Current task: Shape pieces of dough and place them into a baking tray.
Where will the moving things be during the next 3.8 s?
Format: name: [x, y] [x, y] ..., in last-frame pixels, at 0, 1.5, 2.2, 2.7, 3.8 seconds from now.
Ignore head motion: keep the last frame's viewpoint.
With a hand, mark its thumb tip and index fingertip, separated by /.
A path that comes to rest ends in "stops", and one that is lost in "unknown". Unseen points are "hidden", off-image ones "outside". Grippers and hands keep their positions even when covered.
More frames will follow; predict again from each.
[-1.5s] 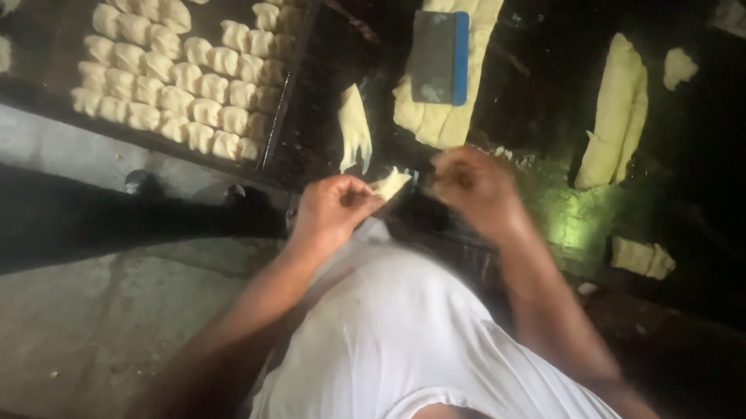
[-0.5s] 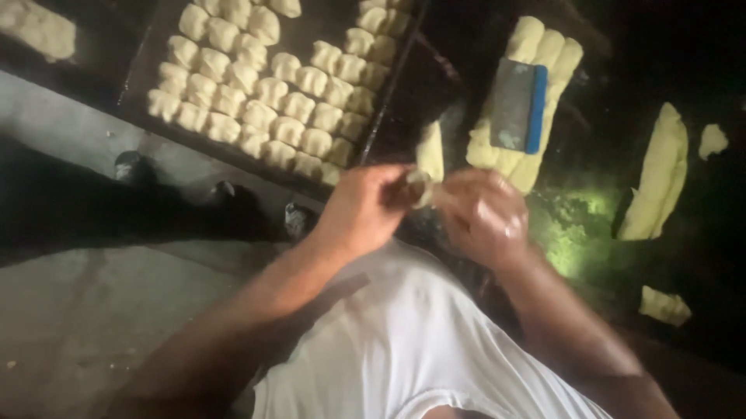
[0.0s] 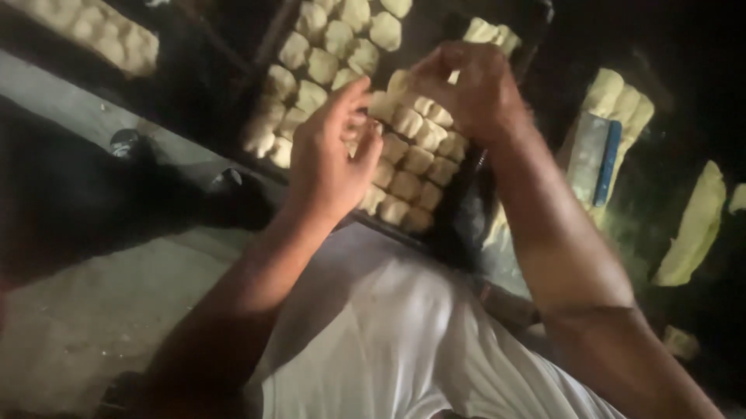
small dough piece: [681, 342] [633, 322] [570, 239] [539, 232] [499, 193]
left hand: [375, 124]/[365, 78] [621, 292]/[642, 261] [584, 233]/[584, 221] [538, 231]/[524, 229] [510, 199]/[512, 183]
right hand: [416, 80]/[419, 75] [667, 341]/[680, 329] [580, 240]/[584, 240] [632, 303]/[632, 298] [511, 225]/[519, 221]

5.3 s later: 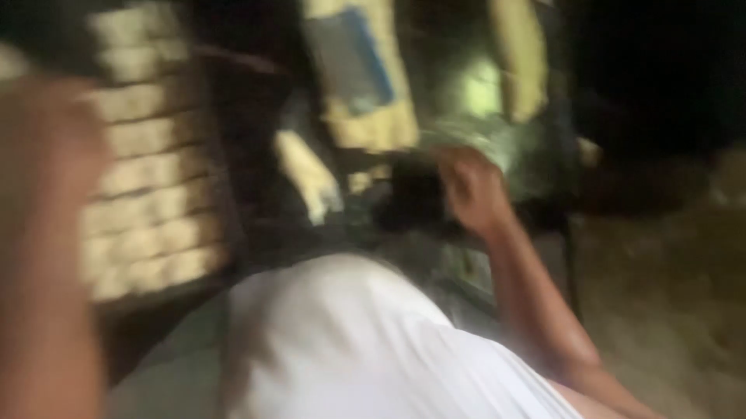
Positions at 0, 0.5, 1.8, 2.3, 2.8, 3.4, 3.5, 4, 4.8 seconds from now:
small dough scrap lump: [589, 151] [628, 166] [302, 109] stops
long dough strip: [394, 64] [394, 64] [401, 12] [485, 95] [568, 176] [530, 161] [530, 161] [545, 153] [545, 164]
left hand: [123, 107]/[122, 99] [258, 123]/[264, 99] [264, 209]/[254, 193] [343, 175]/[331, 144] [466, 184]/[475, 159] [509, 173]/[505, 149] [502, 171]/[500, 154] [503, 167]/[506, 154] [479, 182]/[480, 172]
right hand: [450, 171]/[438, 155] [633, 175]/[640, 164] outside unknown

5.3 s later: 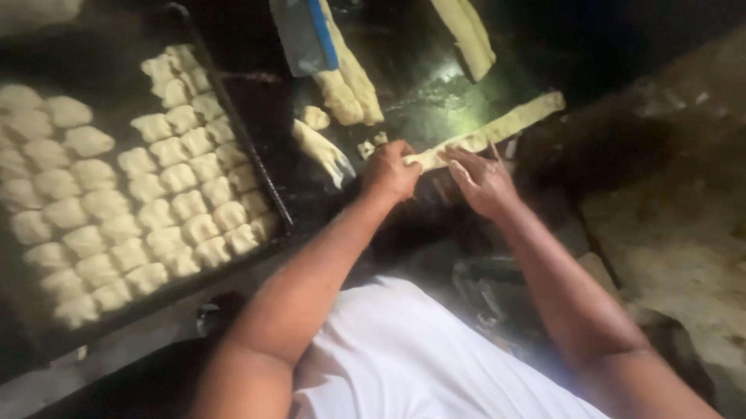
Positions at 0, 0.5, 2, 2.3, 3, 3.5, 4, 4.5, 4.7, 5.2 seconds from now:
blue-handled dough scraper: [305, 33] [305, 33] [430, 174] [451, 170] [546, 120] [592, 91] [381, 56] stops
long dough strip: [484, 135] [482, 142] [470, 153] [470, 153] hidden hidden hidden hidden hidden hidden
square-cut dough piece: hidden hidden hidden [387, 196] [387, 196] [387, 196] [386, 190] [389, 156] [360, 184] [342, 184]
left hand: [417, 164]/[410, 156] [406, 177]/[395, 169] [372, 188]/[369, 188] [370, 191]/[367, 191] [387, 179]/[382, 174] [391, 170]/[386, 165] [387, 185]/[388, 165] [366, 174]/[355, 158] [360, 187]/[362, 180] [328, 189]/[342, 180]
right hand: [444, 181]/[440, 159] [425, 195]/[415, 175] [442, 175]/[448, 130] [460, 155]/[467, 129] [562, 99]/[567, 89] [607, 68]/[616, 54] [456, 80]/[449, 61] [409, 171]/[403, 155] [387, 194]/[383, 179] [358, 212]/[346, 180]

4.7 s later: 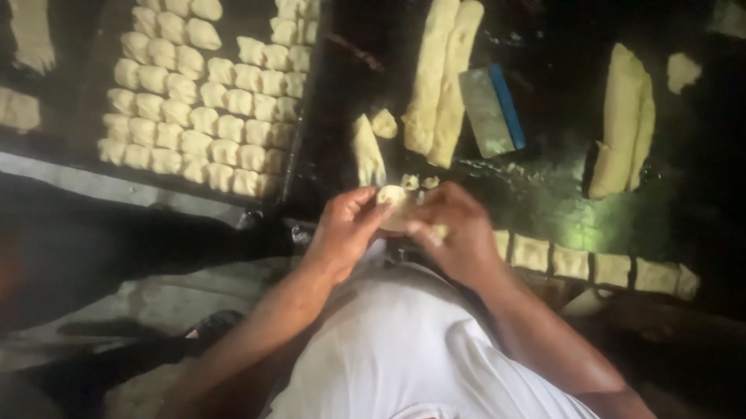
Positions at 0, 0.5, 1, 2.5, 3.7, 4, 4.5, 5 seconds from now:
square-cut dough piece: [394, 204] [379, 194] [409, 192] [260, 63] hidden hidden hidden hidden
square-cut dough piece: hidden hidden hidden hidden [440, 230] [387, 219] [311, 174] [349, 196]
left hand: [391, 204]/[397, 200] [362, 188]/[379, 188] [387, 197]/[375, 194] [198, 189]/[188, 169] [319, 204]/[321, 184] [359, 217]/[367, 203] [289, 190]/[286, 161] [322, 217]/[326, 204]
right hand: [410, 225]/[415, 210] [375, 225]/[383, 190] [412, 190]/[410, 174] [237, 50]/[245, 51] [437, 211]/[441, 206] [402, 220]/[403, 205] [372, 195]/[374, 185] [338, 205]/[344, 184]

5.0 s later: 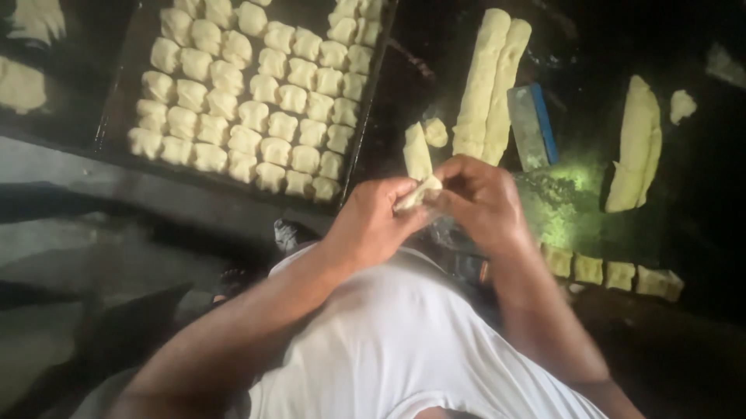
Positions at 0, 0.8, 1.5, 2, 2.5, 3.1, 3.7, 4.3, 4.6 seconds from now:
square-cut dough piece: [417, 194] [418, 196] [424, 211] [422, 199] [434, 203] [429, 203] [446, 196] [413, 179] [407, 173]
left hand: [423, 209]/[426, 197] [415, 209]/[419, 207] [419, 207]/[407, 216] [416, 204]/[421, 198] [436, 209]/[436, 203] [427, 192]/[442, 198] [433, 216]/[417, 211] [416, 189]/[426, 170] [409, 175]/[417, 160]
right hand: [429, 200]/[438, 181] [442, 184]/[449, 173] [442, 207]/[444, 196] [513, 261]/[505, 248] [474, 315]/[480, 297] [421, 229]/[445, 204] [452, 206]/[447, 189] [430, 216]/[431, 202] [422, 215]/[428, 214]

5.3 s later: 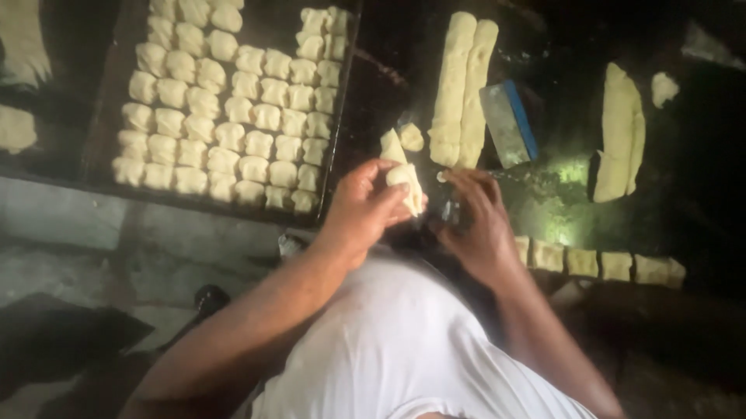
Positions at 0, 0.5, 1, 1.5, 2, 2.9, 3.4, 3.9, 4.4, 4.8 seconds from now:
square-cut dough piece: [406, 189] [414, 205] [426, 207] [421, 159] [333, 47] hidden hidden hidden hidden hidden
square-cut dough piece: [505, 253] [505, 253] [505, 253] [505, 253] [505, 253] [505, 253] [414, 245] [383, 156] [413, 143] [421, 184]
left hand: [406, 187]/[409, 170] [416, 204]/[416, 193] [209, 135]/[249, 89] [219, 148]/[191, 110] [223, 151]/[206, 120] [293, 157]/[293, 136] [421, 244]/[422, 219] [374, 180]/[373, 155] [403, 166]/[401, 152] [414, 212]/[423, 196]
right hand: [441, 226]/[450, 177] [430, 202]/[425, 179] [444, 191]/[442, 186] [428, 160]/[424, 137] [332, 50]/[326, 32] [522, 189]/[527, 185] [450, 231]/[448, 220] [390, 213]/[403, 187] [402, 241]/[396, 230] [433, 202]/[438, 192]

